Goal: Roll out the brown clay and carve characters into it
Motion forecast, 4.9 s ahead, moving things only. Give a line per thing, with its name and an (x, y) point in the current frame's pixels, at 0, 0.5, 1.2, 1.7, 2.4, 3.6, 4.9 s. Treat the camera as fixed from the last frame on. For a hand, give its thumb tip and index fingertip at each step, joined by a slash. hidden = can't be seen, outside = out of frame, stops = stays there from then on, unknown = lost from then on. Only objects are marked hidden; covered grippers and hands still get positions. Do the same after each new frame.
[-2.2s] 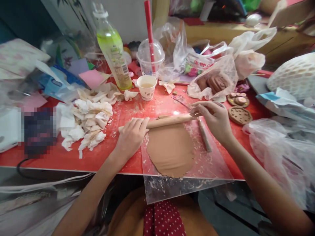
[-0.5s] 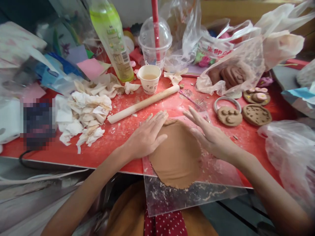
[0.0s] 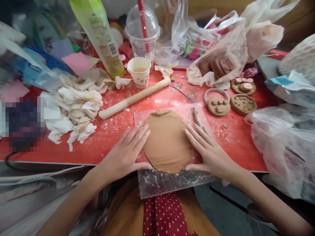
brown clay slab: (167, 142) (164, 134) (164, 134) (164, 133) (165, 127) (165, 128) (165, 125)
clear plastic board: (176, 152) (174, 144) (173, 144) (175, 140) stops
left hand: (150, 167)/(149, 131) (163, 168)/(164, 137) (147, 140)/(152, 121) (162, 174)/(163, 136) (170, 159)/(167, 135) (161, 163)/(160, 134) (166, 151)/(160, 130)
right hand: (183, 169)/(185, 131) (167, 169)/(169, 129) (175, 158)/(179, 126) (178, 173)/(184, 131) (167, 165)/(170, 132) (169, 165)/(167, 132) (165, 155)/(165, 131)

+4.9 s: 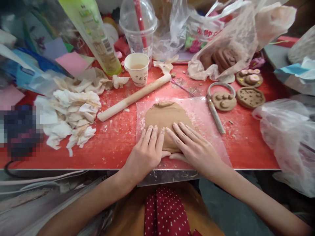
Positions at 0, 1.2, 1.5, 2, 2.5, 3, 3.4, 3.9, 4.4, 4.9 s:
left hand: (169, 152)/(162, 130) (172, 153)/(164, 128) (172, 150)/(164, 128) (158, 151)/(159, 133) (166, 158)/(161, 125) (167, 151)/(163, 127) (175, 151)/(163, 123) (159, 99)/(164, 98) (158, 99)/(165, 101) (169, 106)/(174, 100)
right hand: (169, 156)/(167, 130) (181, 156)/(178, 129) (180, 151)/(178, 126) (183, 149)/(177, 128) (173, 160)/(179, 122) (172, 149)/(177, 120) (182, 144)/(181, 115) (179, 99)/(172, 92) (179, 100)/(170, 100) unknown

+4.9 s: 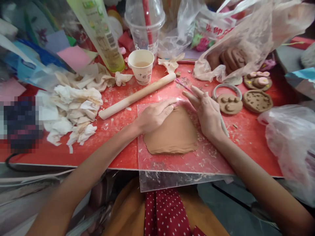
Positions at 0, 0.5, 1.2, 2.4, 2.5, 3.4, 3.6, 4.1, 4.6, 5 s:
brown clay slab: (171, 132) (171, 132) (171, 133) (171, 135) (171, 134) (172, 134) (170, 137) (170, 136) (171, 139) (170, 142)
left hand: (173, 107)/(178, 101) (172, 110)/(183, 98) (179, 107)/(191, 99) (184, 114)/(193, 115) (185, 112)/(197, 113) (188, 111)/(196, 113) (187, 113)/(193, 121) (186, 112)/(193, 121) (191, 119)/(191, 131) (191, 120)/(200, 125)

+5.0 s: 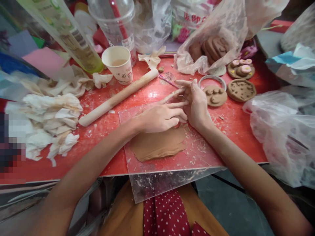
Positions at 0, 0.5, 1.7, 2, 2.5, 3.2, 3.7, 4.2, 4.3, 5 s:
brown clay slab: (157, 142) (157, 142) (158, 138) (159, 138) (157, 137) (155, 131) (158, 135) (158, 135) (157, 135) (148, 139)
left hand: (176, 117)/(186, 122) (179, 121)/(177, 129) (172, 134)/(184, 138) (172, 137)/(186, 143) (174, 141)/(184, 149) (179, 144)/(183, 155) (163, 166)/(159, 128) (162, 160)/(150, 123) (164, 159)/(151, 122) (98, 96)/(101, 93)
right hand: (194, 78)/(178, 83) (193, 79)/(176, 85) (195, 80)/(170, 91) (195, 80)/(170, 92) (197, 80)/(170, 94) (192, 82)/(169, 96) (175, 146)/(169, 100) (172, 154)/(167, 121) (172, 152)/(166, 121) (228, 18)/(183, 18)

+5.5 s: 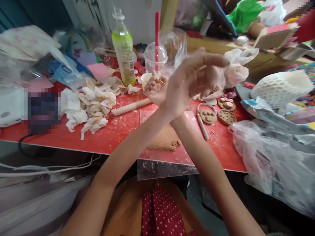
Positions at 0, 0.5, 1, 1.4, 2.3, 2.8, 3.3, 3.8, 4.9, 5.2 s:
brown clay slab: (164, 139) (164, 139) (164, 139) (162, 130) (164, 135) (161, 136) (160, 135) (166, 134) (170, 132) (170, 131)
left hand: (198, 56)/(227, 73) (209, 83)/(229, 102) (167, 75)/(178, 88) (161, 130)/(162, 113) (144, 124)/(153, 114) (141, 124)/(150, 112) (148, 125)/(159, 114) (164, 120)/(173, 115) (166, 149)/(163, 122) (165, 147)/(162, 123)

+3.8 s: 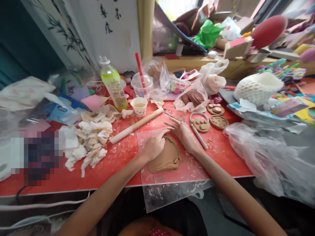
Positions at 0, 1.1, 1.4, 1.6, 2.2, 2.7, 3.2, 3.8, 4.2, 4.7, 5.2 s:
brown clay slab: (165, 156) (169, 152) (169, 151) (166, 153) (165, 150) (165, 150) (163, 151) (161, 150) (166, 150) (163, 149) (162, 149)
left hand: (162, 138)/(169, 131) (170, 168)/(161, 141) (168, 166)/(160, 141) (162, 178)/(157, 145) (161, 173)/(158, 146) (157, 170)/(153, 147) (155, 167)/(154, 146) (150, 168)/(148, 139) (161, 152)/(159, 133) (149, 159)/(151, 139) (151, 162)/(153, 138)
right hand: (180, 123)/(169, 117) (172, 170)/(165, 135) (172, 166)/(166, 135) (178, 170)/(167, 134) (175, 168)/(167, 136) (177, 172)/(167, 136) (169, 168)/(161, 134) stops

